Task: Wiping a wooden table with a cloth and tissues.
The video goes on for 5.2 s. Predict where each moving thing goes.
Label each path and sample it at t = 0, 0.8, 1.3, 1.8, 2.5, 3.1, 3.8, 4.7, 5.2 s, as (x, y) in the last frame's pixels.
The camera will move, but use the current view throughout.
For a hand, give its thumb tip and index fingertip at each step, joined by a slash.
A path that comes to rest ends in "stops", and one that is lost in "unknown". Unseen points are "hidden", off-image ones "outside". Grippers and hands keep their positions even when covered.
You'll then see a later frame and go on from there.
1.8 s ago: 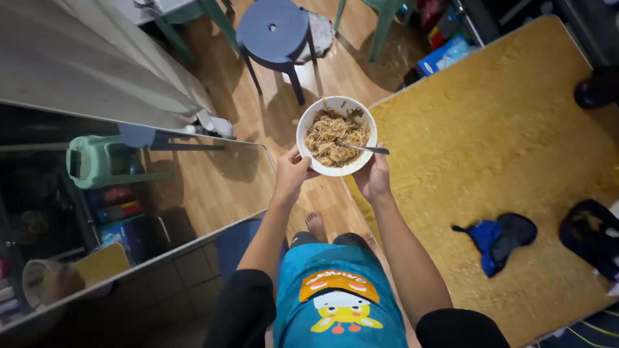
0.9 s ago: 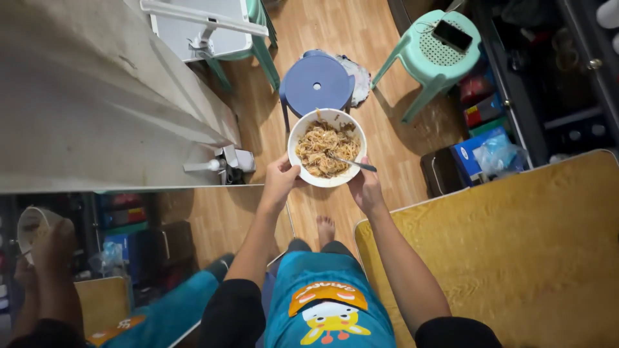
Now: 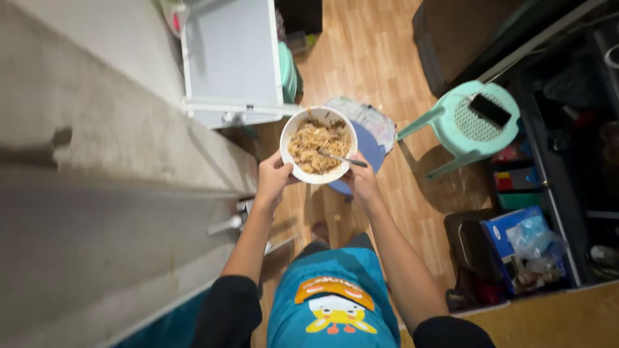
white bowl of noodles with fork: (318, 145) (415, 62) (479, 99) (482, 126) (484, 121) (484, 121) (484, 121) hidden hidden
left hand: (293, 163)/(296, 147) (391, 78)/(390, 66) (445, 110)/(448, 101) (456, 131)/(458, 122) (448, 135)/(443, 129) (400, 196)/(398, 180) (396, 326)/(399, 303) outside outside
right hand: (350, 156)/(341, 147) (441, 76)/(432, 72) (496, 113)/(493, 107) (493, 140)/(494, 134) (484, 159)/(490, 156) (465, 263)/(464, 256) outside outside outside

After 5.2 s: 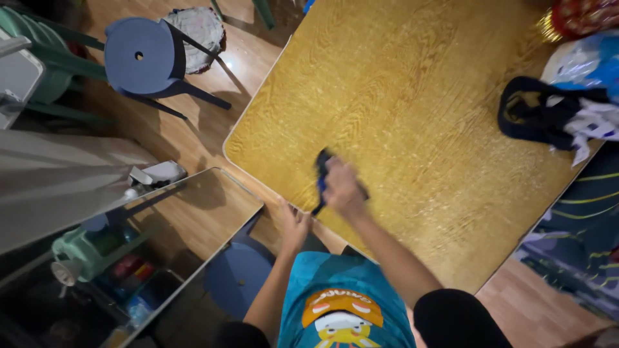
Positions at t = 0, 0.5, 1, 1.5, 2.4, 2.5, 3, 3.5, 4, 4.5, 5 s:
black and blue cloth: (333, 181) (386, 249) (429, 282) (487, 246) (482, 206) (463, 235) (458, 274) (480, 118) (455, 100) (500, 213) (514, 207)
left hand: (309, 213)/(280, 197) (350, 233)/(324, 227) (389, 265)/(370, 251) (412, 274)/(389, 273) (418, 274)/(392, 279) (422, 276)/(397, 277) (416, 275)/(392, 279) (418, 272)/(391, 283) (419, 272)/(392, 284) (414, 269)/(387, 284) (471, 210)/(445, 215)
right hand: (327, 190)/(328, 173) (386, 269)/(378, 252) (429, 293)/(421, 278) (492, 261)/(486, 248) (479, 219)/(477, 202) (463, 244)/(458, 229) (474, 286)/(462, 279) (486, 129)/(487, 115) (461, 111)/(463, 95) (526, 224)/(513, 214) outside

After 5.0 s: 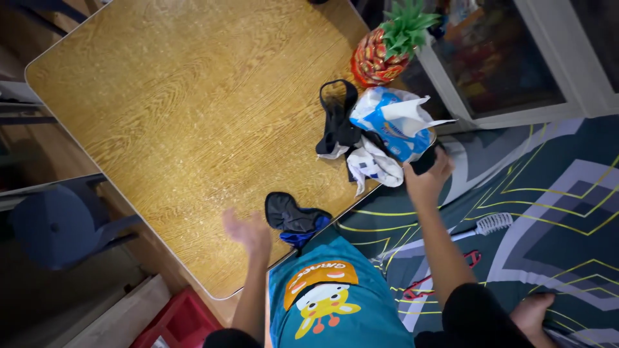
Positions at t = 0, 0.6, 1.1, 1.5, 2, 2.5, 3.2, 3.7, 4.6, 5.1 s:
blue and white tissue pack: (393, 123) (396, 128) (412, 130) (441, 140) (528, 215) (475, 234) (480, 243) stops
bundle of black straps and white cloth: (354, 143) (354, 143) (354, 143) (354, 143) (354, 143) (354, 143) (356, 140) (363, 144) (351, 125) (357, 124)
left hand: (256, 212)/(228, 209) (291, 217)/(270, 205) (282, 217)/(260, 205) (294, 215)/(274, 202) (295, 214)/(276, 200) (297, 217)/(278, 202) (289, 218)/(268, 205) (288, 220)/(268, 207) (290, 217)/(270, 204) (285, 222)/(266, 210)
right hand: (404, 165)/(436, 147) (408, 151)/(427, 142) (428, 159)/(447, 154) (453, 174)/(476, 169) (514, 241)/(531, 249) (468, 245)/(492, 257) (356, 167)/(387, 132) (380, 166)/(387, 158) (364, 126)/(361, 122) (364, 130)/(399, 119)

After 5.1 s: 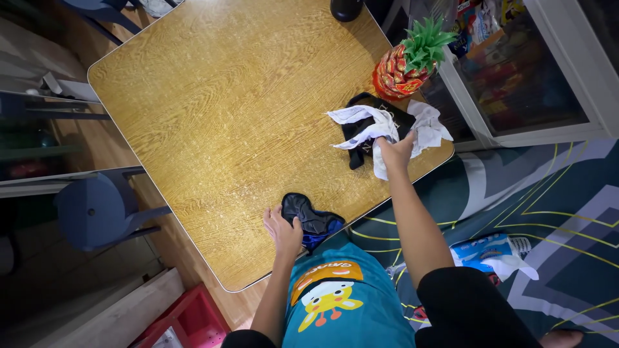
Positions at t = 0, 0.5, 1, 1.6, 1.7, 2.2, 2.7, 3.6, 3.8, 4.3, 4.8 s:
bundle of black straps and white cloth: (372, 130) (359, 131) (360, 134) (369, 146) (380, 155) (506, 203) (520, 277) (463, 244) stops
crumpled white tissue: (427, 126) (427, 126) (427, 126) (427, 126) (427, 126) (427, 126) (427, 126) (427, 126) (427, 126) (401, 116) (396, 131)
left hand: (296, 219)/(278, 206) (297, 219)/(279, 206) (296, 222)/(279, 208) (299, 219)/(282, 205) (299, 218)/(283, 204) (308, 215)/(295, 199) (308, 216)/(295, 200) (298, 226)/(282, 211) (295, 225)/(278, 211) (288, 232)/(271, 221) (291, 227)/(275, 215)
right hand: (379, 136)/(414, 129) (362, 135)/(387, 118) (373, 139)/(387, 131) (378, 156)/(386, 146) (393, 163)/(402, 153) (511, 218)/(532, 211) (528, 273)/(542, 284) (478, 191)/(500, 185) (433, 146)/(443, 131) (397, 134)/(400, 122) (403, 140)/(404, 121)

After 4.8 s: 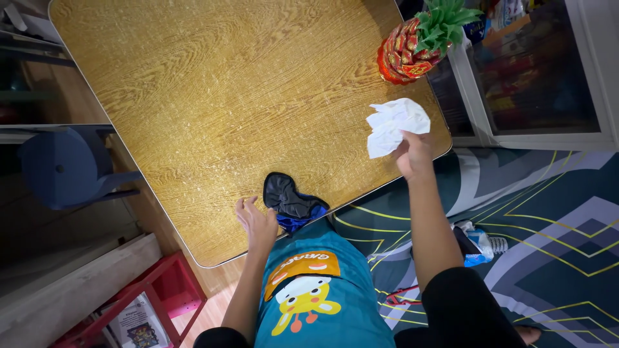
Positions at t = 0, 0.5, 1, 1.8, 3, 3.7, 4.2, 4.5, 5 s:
black and blue cloth: (293, 204) (293, 204) (293, 204) (284, 202) (425, 122) (397, 113) (366, 110) (355, 93) (349, 79)
crumpled white tissue: (397, 126) (272, 191) (252, 223) (227, 225) (191, 261) (189, 259) (188, 257) stops
left hand: (272, 211)/(256, 197) (281, 198)/(273, 182) (270, 218)/(264, 212) (237, 225)/(231, 221) (191, 257)/(185, 262) (188, 256)/(186, 256) (187, 255)/(183, 255) (190, 255)/(186, 254) (190, 253)/(189, 249)
right hand: (400, 132)/(404, 111) (289, 190)/(286, 181) (268, 222)/(268, 213) (273, 222)/(263, 198) (415, 122)/(429, 110) (387, 102)/(400, 90) (353, 106)/(365, 90) (340, 92)/(351, 75) (333, 77)/(343, 58)

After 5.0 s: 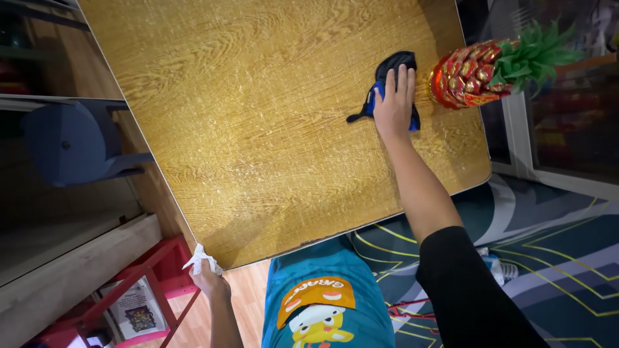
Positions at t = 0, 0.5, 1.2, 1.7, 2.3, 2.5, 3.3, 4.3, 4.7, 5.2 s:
black and blue cloth: (393, 91) (416, 129) (452, 129) (360, 161) (284, 221) (335, 204) (457, 168) (186, 249) (217, 163) (352, 91)
crumpled white tissue: (201, 260) (203, 261) (203, 262) (203, 260) (204, 259) (205, 259) (204, 261) (190, 270) (190, 257) (189, 248)
left hand: (204, 255)/(203, 250) (205, 257)/(200, 256) (204, 256)/(204, 251) (204, 255)/(202, 250) (207, 254)/(204, 246) (207, 254)/(204, 245) (208, 256)/(204, 245) (188, 267)/(193, 263) (187, 256)/(193, 249) (187, 247)/(191, 236)
right hand: (377, 89)/(393, 70) (402, 128)/(419, 112) (440, 121)/(461, 107) (346, 166)/(361, 145) (279, 231)/(274, 214) (330, 214)/(325, 193) (447, 166)/(466, 160) (176, 258)/(168, 241) (214, 170)/(204, 149) (338, 92)/(350, 72)

